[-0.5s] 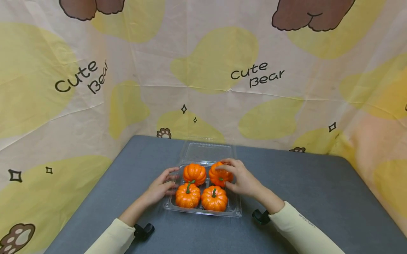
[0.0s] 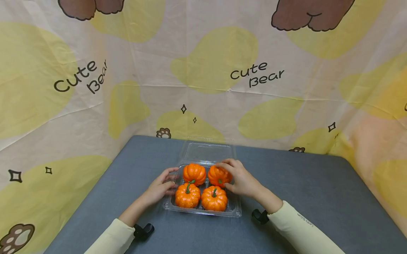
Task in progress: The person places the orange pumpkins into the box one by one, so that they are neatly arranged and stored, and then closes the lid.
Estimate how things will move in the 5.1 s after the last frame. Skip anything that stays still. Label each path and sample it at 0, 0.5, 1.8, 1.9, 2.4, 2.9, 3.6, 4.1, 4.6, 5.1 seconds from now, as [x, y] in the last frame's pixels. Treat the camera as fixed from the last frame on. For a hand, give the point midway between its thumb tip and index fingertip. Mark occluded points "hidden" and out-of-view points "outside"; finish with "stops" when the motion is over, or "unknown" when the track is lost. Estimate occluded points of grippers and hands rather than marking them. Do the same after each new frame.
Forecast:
right hand: [218, 176] [216, 178] [232, 163] [232, 163] [232, 163] [232, 163] [233, 158] [232, 157] [235, 154] [236, 155]

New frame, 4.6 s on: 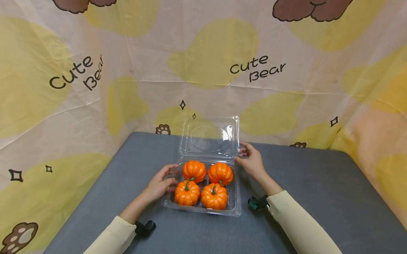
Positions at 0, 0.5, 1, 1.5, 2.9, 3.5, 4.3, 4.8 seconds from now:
clear plastic box with hinged lid: [205, 174] [205, 174] [205, 177] [204, 182] stops
left hand: [174, 173] [174, 173] [172, 171] [168, 168] [166, 192] stops
right hand: [235, 150] [236, 151] [239, 157] [241, 164] [239, 192] [237, 199] stops

